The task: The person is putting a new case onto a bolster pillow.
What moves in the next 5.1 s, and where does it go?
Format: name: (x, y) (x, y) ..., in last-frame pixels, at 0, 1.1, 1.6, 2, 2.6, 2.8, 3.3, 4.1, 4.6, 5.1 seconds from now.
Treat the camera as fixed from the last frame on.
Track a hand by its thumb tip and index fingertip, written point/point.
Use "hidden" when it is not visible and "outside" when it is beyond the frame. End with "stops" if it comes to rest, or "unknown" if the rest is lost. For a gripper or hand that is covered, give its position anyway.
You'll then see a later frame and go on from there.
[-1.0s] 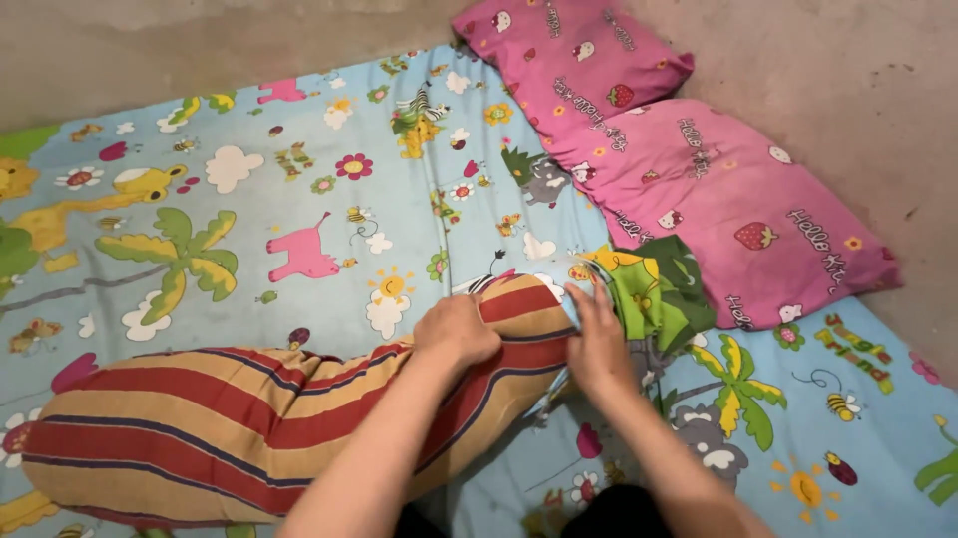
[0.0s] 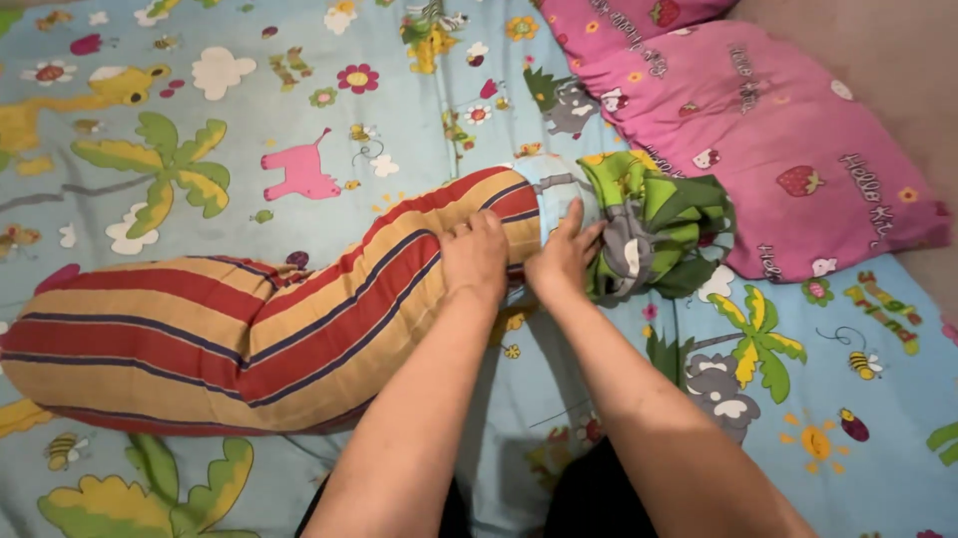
red and tan striped bolster pillow: (277, 347) (282, 369) (267, 347) (282, 345) stops
green and blue patterned bolster case: (641, 227) (665, 225) (704, 197) (641, 253) (617, 309) (642, 318) (731, 314) outside outside outside
left hand: (486, 240)/(479, 217) (411, 257)/(427, 233) (431, 205)/(423, 158) (491, 245)/(463, 188) (609, 278)/(608, 286) (657, 275)/(648, 284) (690, 298)/(670, 298) outside/(881, 300) outside outside
right hand: (539, 257)/(583, 200) (708, 193)/(710, 192) (634, 245)/(674, 179) (664, 269)/(662, 265) (677, 282)/(695, 251) (692, 319)/(654, 311) (752, 321)/(722, 305) outside outside outside

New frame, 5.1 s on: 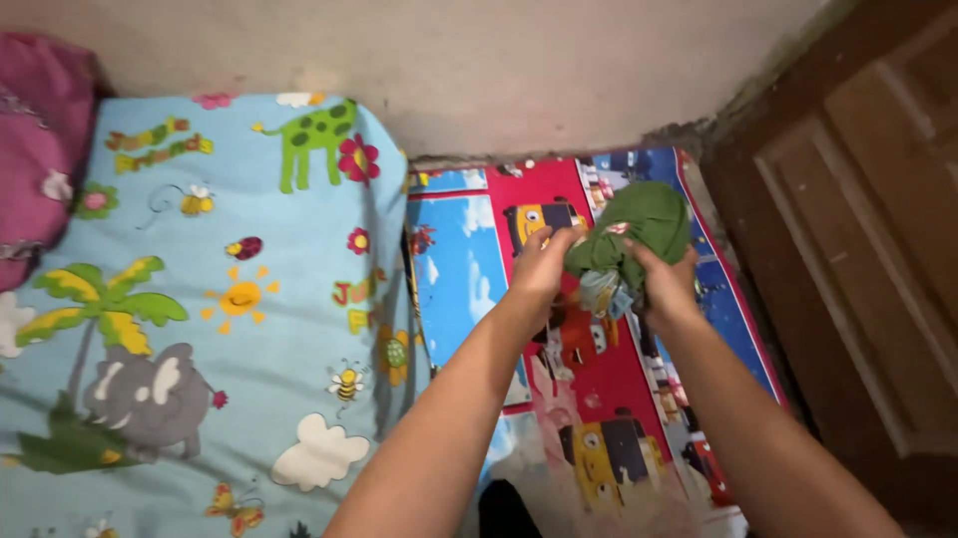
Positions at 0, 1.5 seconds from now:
left hand: (577, 230)/(549, 229) outside
right hand: (626, 244)/(653, 228) (88, 288)/(107, 263)

